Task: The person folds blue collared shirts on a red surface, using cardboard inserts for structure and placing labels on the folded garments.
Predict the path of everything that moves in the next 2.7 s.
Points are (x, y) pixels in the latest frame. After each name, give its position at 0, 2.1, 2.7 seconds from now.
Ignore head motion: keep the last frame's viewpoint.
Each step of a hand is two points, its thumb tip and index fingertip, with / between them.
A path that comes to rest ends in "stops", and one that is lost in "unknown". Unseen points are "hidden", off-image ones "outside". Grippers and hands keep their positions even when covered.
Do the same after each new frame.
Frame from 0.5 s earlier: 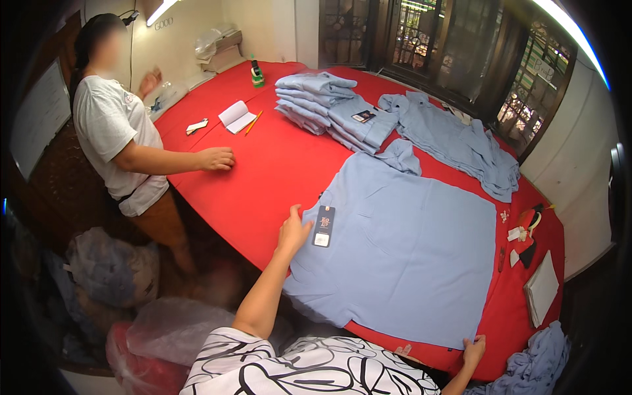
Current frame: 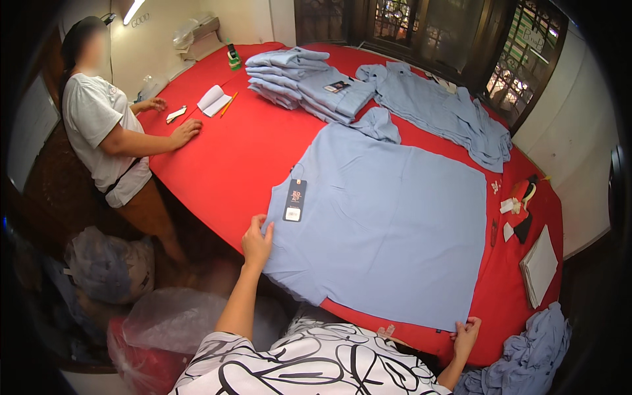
dark blue hang tag: (294, 199) (294, 199) (263, 172)
left hand: (270, 225)/(262, 218) (316, 233)/(311, 211) (300, 173)/(295, 156)
right hand: (458, 324)/(468, 319) (446, 290)/(461, 277) (521, 265)/(532, 262)

